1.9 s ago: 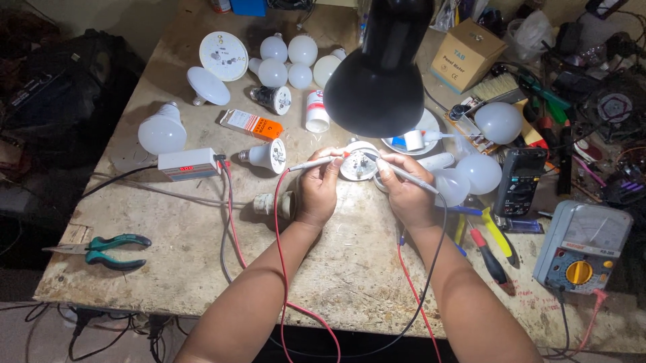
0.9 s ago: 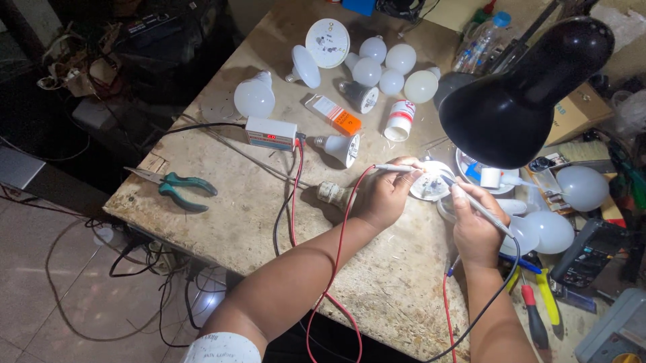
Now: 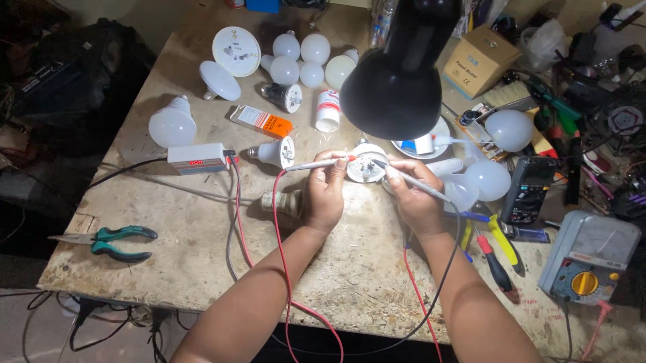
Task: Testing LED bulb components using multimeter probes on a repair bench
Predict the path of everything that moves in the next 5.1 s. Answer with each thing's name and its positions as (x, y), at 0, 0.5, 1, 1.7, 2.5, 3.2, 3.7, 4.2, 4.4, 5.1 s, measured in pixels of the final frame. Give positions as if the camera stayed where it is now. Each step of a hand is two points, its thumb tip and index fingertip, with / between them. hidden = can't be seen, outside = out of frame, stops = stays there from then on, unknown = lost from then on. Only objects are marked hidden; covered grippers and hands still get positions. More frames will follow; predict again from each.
red-tipped test probe with red lead: (318, 163) (317, 159) (316, 165) (325, 165) (314, 165) (323, 165) (324, 165) (323, 165) (323, 168) (375, 216)
grey test probe with black lead: (414, 180) (414, 183) (417, 183) (417, 180) (417, 181) (416, 182) (415, 180) (415, 180) (418, 182) (404, 217)
left hand: (343, 157)/(347, 156) (338, 154)/(342, 150) (338, 158)/(342, 158) (347, 160)/(349, 159) (336, 159)/(340, 158) (347, 159)/(349, 159) (348, 160)/(350, 160) (347, 159)/(349, 159) (345, 162)/(348, 163) (369, 195)/(373, 193)
right hand: (388, 170)/(390, 162) (389, 169)/(389, 163) (391, 170)/(392, 163) (393, 170)/(394, 161) (394, 171)/(395, 166) (391, 167)/(393, 162) (392, 167)/(393, 161) (392, 168)/(392, 161) (396, 169)/(396, 163) (383, 209)/(374, 199)

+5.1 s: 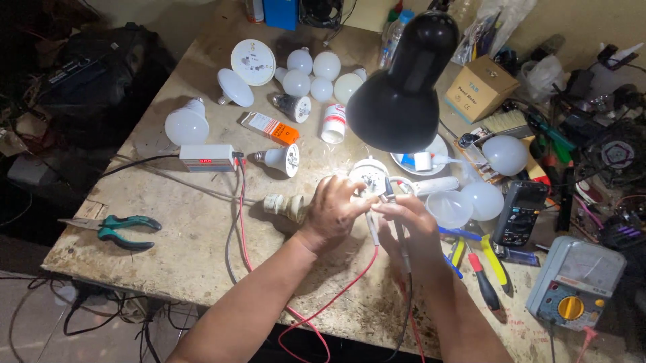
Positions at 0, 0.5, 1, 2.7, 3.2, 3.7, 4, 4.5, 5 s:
red-tipped test probe with red lead: (371, 226) (343, 242) (341, 233) stops
grey test probe with black lead: (399, 228) (394, 236) (377, 252) stops
smaller opened white LED bulb: (282, 159) (282, 159) (288, 159) (324, 159) stops
left hand: (367, 204)/(371, 203) (345, 213)/(344, 218) (262, 162)/(278, 133) (309, 167)/(316, 141) (310, 167)/(315, 140) (297, 172)/(320, 142) stops
right hand: (380, 218)/(372, 207) (395, 232)/(380, 217) (386, 216)/(382, 203) (360, 250)/(356, 223) unknown

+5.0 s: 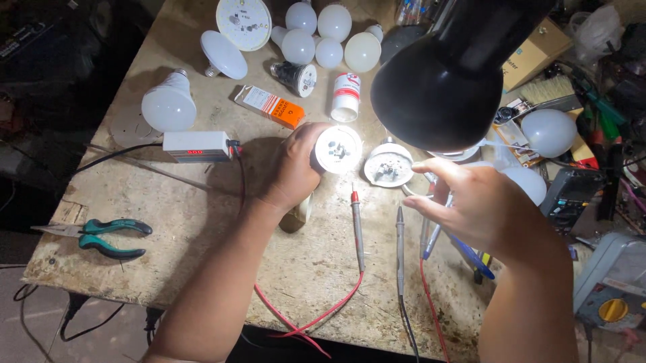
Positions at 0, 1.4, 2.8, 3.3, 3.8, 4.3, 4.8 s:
wider opened white LED bulb: (389, 166) (386, 165) (376, 159) (381, 163) (386, 162) stops
smaller opened white LED bulb: (336, 150) (338, 147) (335, 156) (334, 157) (338, 164) stops
left hand: (310, 159)/(332, 129) (329, 155)/(332, 126) (326, 157)/(333, 134) (324, 163)/(331, 139) (343, 177)/(345, 143) (359, 191)/(359, 136) (353, 189)/(352, 135)
right hand: (410, 206)/(414, 174) (412, 168)/(412, 157) (402, 141)/(396, 141) (407, 140)/(399, 143) (407, 137)/(401, 131) (404, 129)/(398, 124) (405, 127)/(398, 122)

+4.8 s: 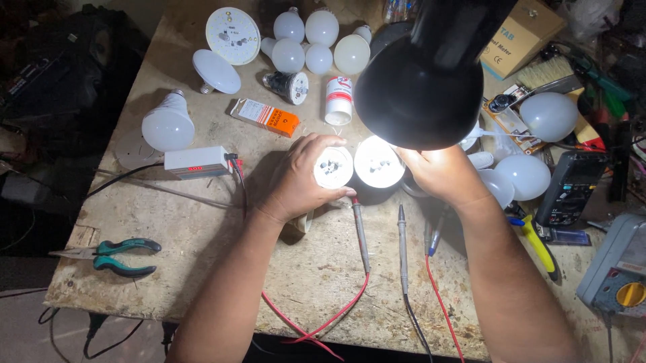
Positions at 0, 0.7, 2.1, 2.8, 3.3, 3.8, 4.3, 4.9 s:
smaller opened white LED bulb: (332, 167) (336, 171) (328, 155) (331, 151) (326, 149) (330, 149) stops
white handheld magnifying glass: (444, 171) (444, 171) (441, 176) (441, 158) (354, 203) (371, 194) (377, 197) (381, 198)
left hand: (350, 192)/(344, 139) (359, 196)/(358, 151) (339, 175)/(327, 127) (343, 175)/(327, 121) (338, 168)/(324, 118) (328, 168)/(327, 122) (340, 165)/(333, 126) (340, 166)/(333, 126)
right hand: (394, 127)/(387, 123) (401, 152)/(392, 150) (444, 182)/(440, 165) (440, 169)/(454, 146) (353, 221)/(364, 191) (371, 213)/(384, 183) (377, 215)/(389, 184) (379, 216)/(392, 188)

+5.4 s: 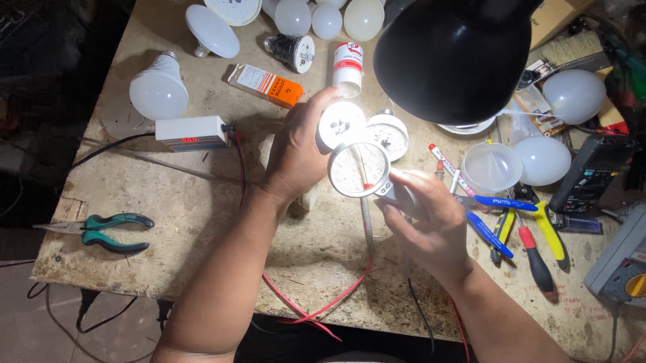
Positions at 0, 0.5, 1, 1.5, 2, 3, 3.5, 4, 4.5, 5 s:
smaller opened white LED bulb: (341, 126) (368, 125) (368, 121) (370, 122) (371, 123) (348, 121) (346, 125) (332, 126) stops
white handheld magnifying glass: (382, 188) (395, 180) (397, 181) (397, 183) (397, 181) (413, 170) stops
left hand: (349, 145)/(339, 89) (353, 140)/(338, 77) (356, 142)/(339, 78) (357, 143)/(339, 79) (356, 142)/(338, 76) (325, 146)/(346, 103) (355, 128)/(347, 113) (367, 128)/(357, 128) (362, 127)/(364, 122) (358, 126)/(361, 124)
right hand: (384, 202)/(395, 170) (389, 202)/(405, 168) (396, 202)/(412, 169) (394, 202)/(412, 169) (397, 201)/(413, 167) (416, 192)/(424, 166) (420, 190)/(426, 157) stops

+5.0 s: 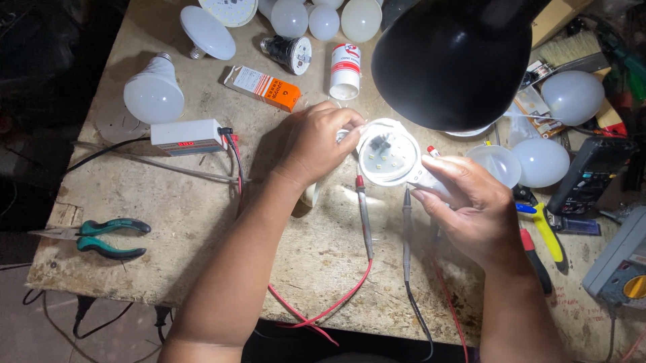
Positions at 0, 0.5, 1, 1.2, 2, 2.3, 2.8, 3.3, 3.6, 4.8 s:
wider opened white LED bulb: (384, 142) (377, 141) (375, 143) (375, 143) (375, 143) (374, 144) (372, 141) (366, 128) (369, 130) (377, 140)
white handheld magnifying glass: (415, 173) (412, 180) (413, 188) (412, 190) (420, 188) (424, 184) (423, 187) (409, 196) (407, 196) (418, 188)
left hand: (357, 129)/(359, 127) (350, 130)/(350, 129) (352, 133)/(352, 129) (348, 135)/(351, 129) (348, 134)/(351, 128) (348, 135)/(352, 128) (346, 130)/(348, 126) (335, 120)/(339, 114) (337, 121)/(342, 115) (349, 135)/(353, 129)
right hand: (418, 194)/(424, 164) (416, 201)/(424, 172) (417, 209)/(425, 178) (416, 211)/(425, 180) (422, 209)/(433, 176) (426, 205)/(438, 172) (424, 206)/(436, 175) (414, 216)/(421, 184) (410, 216)/(418, 183) (420, 209)/(431, 177)

